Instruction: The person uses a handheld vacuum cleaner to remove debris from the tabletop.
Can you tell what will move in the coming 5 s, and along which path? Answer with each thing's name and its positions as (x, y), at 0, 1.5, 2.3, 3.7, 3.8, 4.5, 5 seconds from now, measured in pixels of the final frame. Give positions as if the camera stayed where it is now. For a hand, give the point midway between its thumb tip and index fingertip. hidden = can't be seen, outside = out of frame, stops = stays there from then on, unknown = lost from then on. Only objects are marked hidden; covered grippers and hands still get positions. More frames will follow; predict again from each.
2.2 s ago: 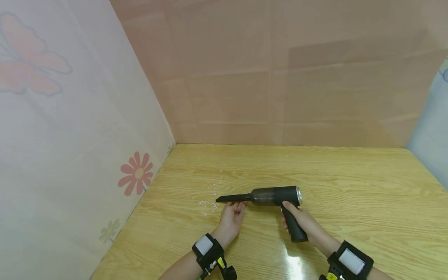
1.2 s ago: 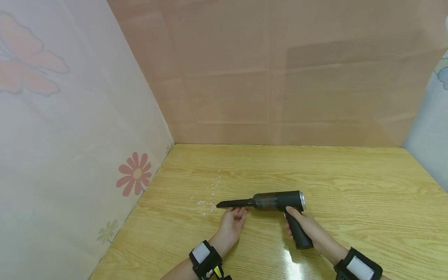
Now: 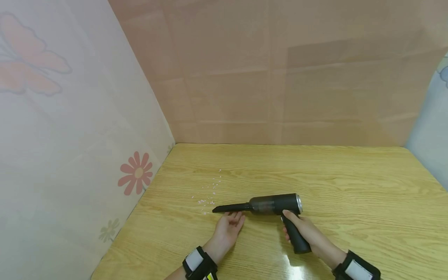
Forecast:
black handheld vacuum cleaner: (272, 205) (267, 204) (265, 200) (263, 198) (263, 198) (260, 196) (257, 195)
left hand: (237, 218) (232, 217) (230, 212) (229, 211) (229, 211) (227, 208) (224, 208)
right hand: (287, 221) (281, 219) (278, 214) (276, 213) (276, 213) (273, 209) (270, 209)

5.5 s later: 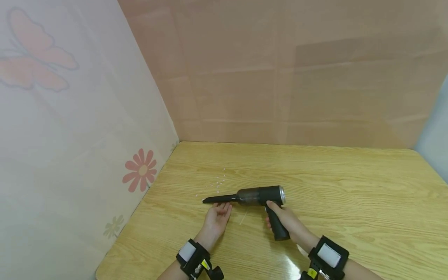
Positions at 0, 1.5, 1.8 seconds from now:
black handheld vacuum cleaner: (258, 196) (271, 193) hidden
left hand: (224, 209) (236, 202) unknown
right hand: (271, 210) (283, 207) unknown

